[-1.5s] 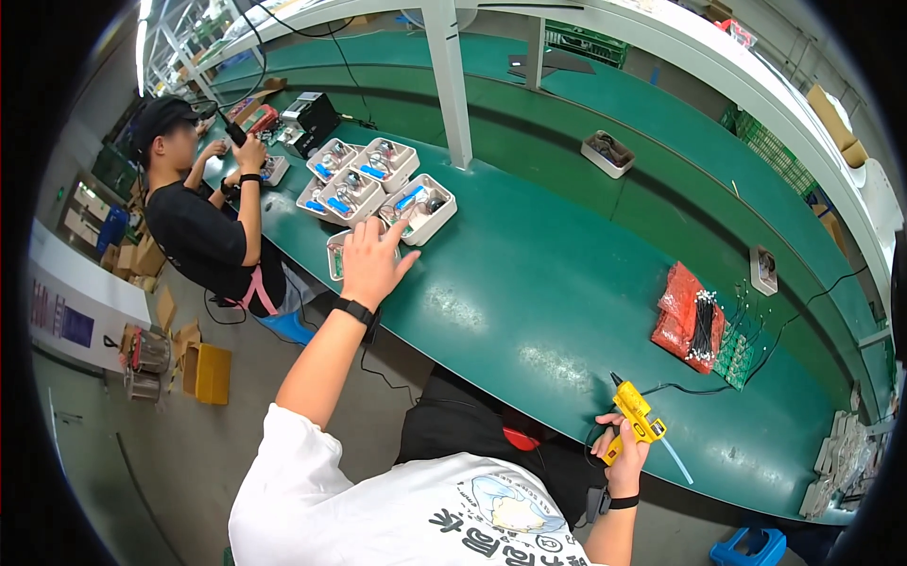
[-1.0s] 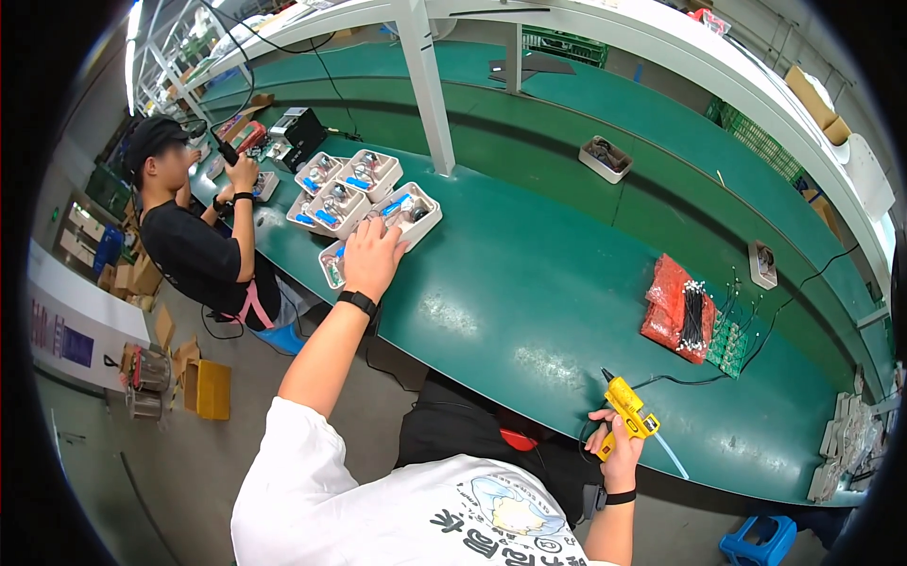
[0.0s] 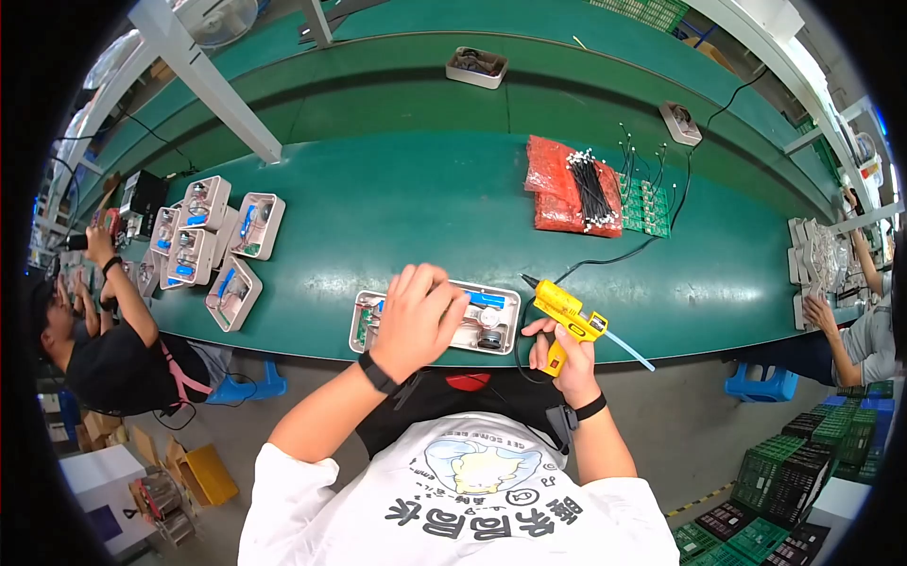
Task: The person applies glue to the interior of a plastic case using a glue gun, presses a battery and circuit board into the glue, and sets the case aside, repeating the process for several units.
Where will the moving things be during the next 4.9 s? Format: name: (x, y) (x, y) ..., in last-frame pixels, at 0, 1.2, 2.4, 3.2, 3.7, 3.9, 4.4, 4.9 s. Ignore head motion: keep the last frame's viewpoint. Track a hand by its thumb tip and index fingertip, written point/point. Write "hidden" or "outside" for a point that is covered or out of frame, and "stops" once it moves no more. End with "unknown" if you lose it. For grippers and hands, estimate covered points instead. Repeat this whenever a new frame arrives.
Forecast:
yellow glue gun: (565, 313) (506, 313) (549, 321) (554, 321) (553, 314) (557, 322) (556, 326) (517, 329)
blue cylindrical battery: (485, 299) (450, 282) (481, 301) stops
left hand: (464, 308)/(457, 300) (453, 294)/(437, 279) (470, 315)/(467, 303) (473, 319)/(467, 313) (462, 306)/(465, 296) (462, 306)/(468, 296) (468, 330)/(465, 306) (457, 365)/(451, 332)
right hand: (560, 327)/(545, 326) (498, 331)/(491, 325) (536, 334)/(530, 332) (541, 335)/(533, 321) (540, 332)/(535, 324) (544, 336)/(539, 332) (545, 342)/(540, 339) (509, 347)/(504, 340)

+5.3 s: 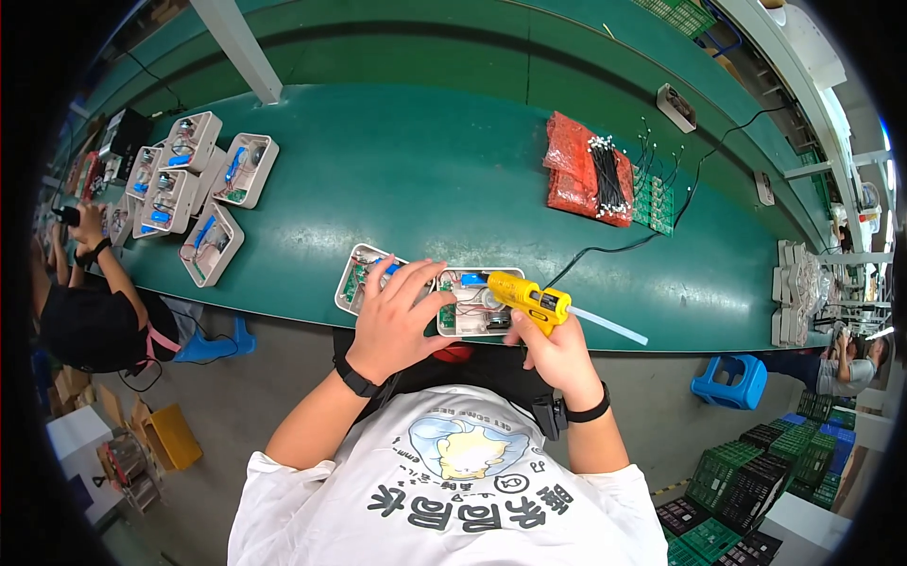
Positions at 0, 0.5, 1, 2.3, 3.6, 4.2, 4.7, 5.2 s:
yellow glue gun: (529, 300) (593, 290) (588, 291) (496, 308) (521, 310) (518, 300) (522, 314) (522, 317)
white plastic case with electronics: (479, 301) (471, 227) (565, 88) stops
white plastic case with electronics: (377, 284) (390, 286) (387, 291) (437, 300) stops
blue cylindrical battery: (390, 267) (390, 267) (390, 267) (404, 251) (443, 278) stops
left hand: (450, 335)/(448, 301) (443, 256)/(430, 211) (377, 316)/(378, 239) (414, 268)/(410, 259) (434, 287)/(432, 272) (428, 275)/(425, 262) (430, 280)/(434, 266) (426, 280)/(433, 266)
right hand: (514, 315)/(508, 308) (585, 298)/(570, 302) (581, 299)/(567, 299) (491, 322)/(479, 315) (507, 328)/(501, 327) (505, 316)/(496, 302) (507, 324)/(502, 321) (506, 333)/(504, 321)

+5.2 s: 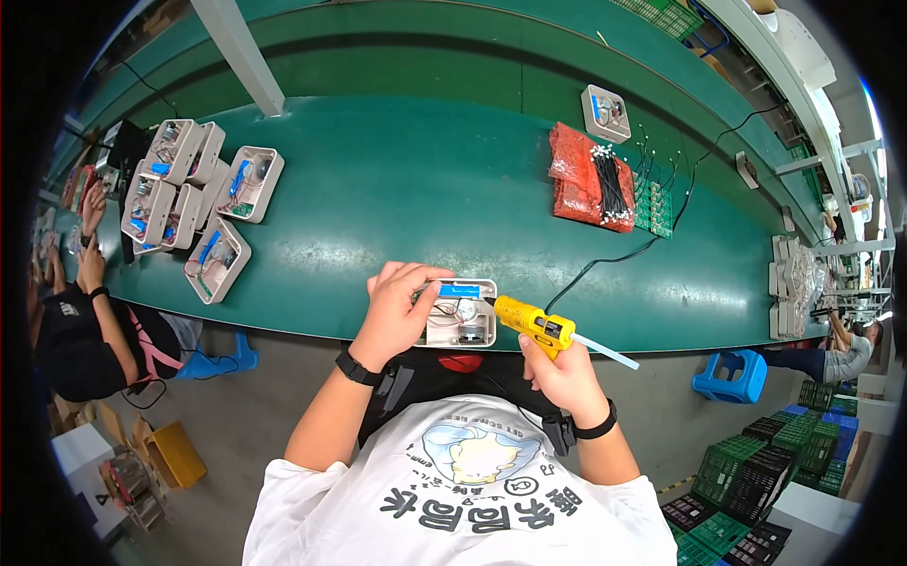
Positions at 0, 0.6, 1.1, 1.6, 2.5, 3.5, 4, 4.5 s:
yellow glue gun: (536, 324) (501, 314) (509, 310) (550, 297) (557, 287) (574, 289) (591, 297) (524, 294)
white plastic case with electronics: (453, 313) (453, 312) (453, 312) (377, 229) (696, 113) stops
white plastic case with electronics: (249, 184) (249, 184) (249, 184) (249, 184) (249, 184) (249, 184) (490, 300) (500, 300)
white plastic case with electronics: (217, 259) (217, 259) (217, 259) (217, 259) (227, 226) (399, 291) stops
blue cylindrical battery: (238, 178) (238, 178) (238, 178) (238, 178) (238, 178) (238, 178) (492, 281) (477, 252)
left hand: (440, 291)/(446, 277) (427, 301)/(448, 277) (424, 300)/(444, 275) (363, 240)/(367, 213) (250, 205)/(206, 230) (448, 285)/(430, 253) (480, 285)/(476, 274) (481, 268)/(473, 252)
right hand: (521, 341)/(517, 329) (489, 332)/(482, 323) (493, 327)/(489, 321) (535, 315)/(522, 302) (551, 300)/(540, 302) (565, 305)/(553, 304) (582, 315)/(570, 308) (518, 313)/(509, 308)

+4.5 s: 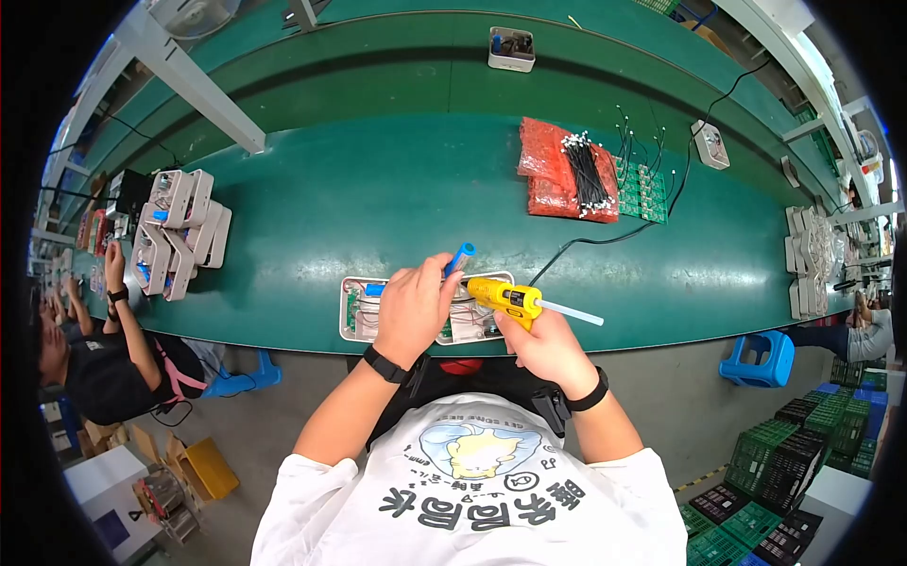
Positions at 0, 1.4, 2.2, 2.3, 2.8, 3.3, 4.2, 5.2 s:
yellow glue gun: (506, 299) (549, 304) (553, 302) (551, 296) (544, 284) (546, 300) (512, 309) (527, 300)
blue cylindrical battery: (459, 260) (477, 285) (480, 289) (481, 288) (479, 287) (475, 288) stops
left hand: (458, 277)/(447, 262) (465, 295)/(466, 278) (464, 300)/(467, 288) (462, 299)/(465, 288) (459, 288)/(460, 276) (458, 288)/(460, 277) (434, 338)/(440, 298) (454, 335)/(455, 304)
right hand: (498, 319)/(493, 314) (534, 318)/(529, 315) (541, 315)/(532, 302) (539, 310)/(529, 295) (532, 301)/(525, 291) (535, 314)/(527, 306) (501, 327)/(494, 303) (515, 318)/(513, 298)

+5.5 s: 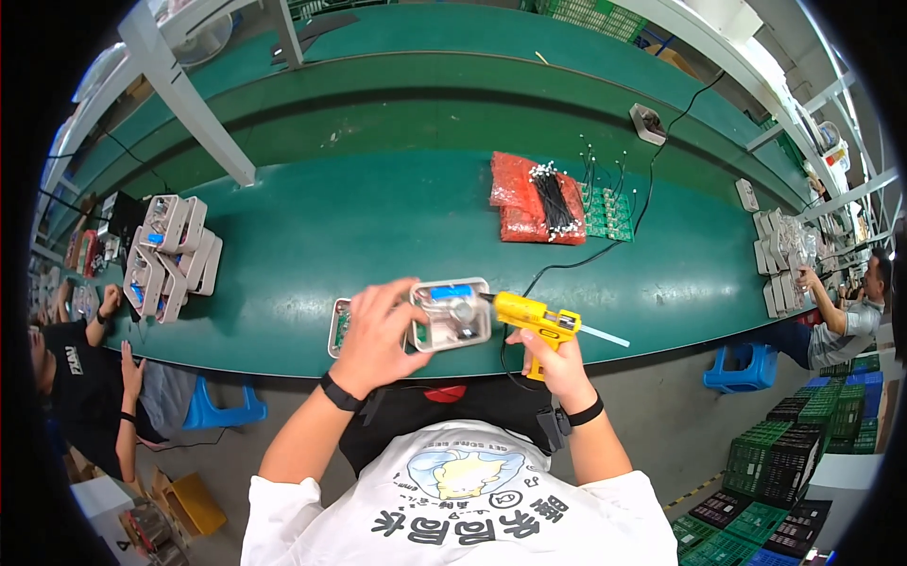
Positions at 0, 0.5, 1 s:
yellow glue gun: (537, 320) (565, 318) (560, 316)
white plastic case with electronics: (449, 314) (367, 126) (367, 126)
white plastic case with electronics: (366, 330) (366, 330) (413, 339)
left hand: (426, 342)/(419, 314) (377, 283)/(351, 221) (401, 354)/(400, 322)
right hand: (522, 335)/(512, 324) (555, 327)/(546, 328) (550, 328)/(541, 327)

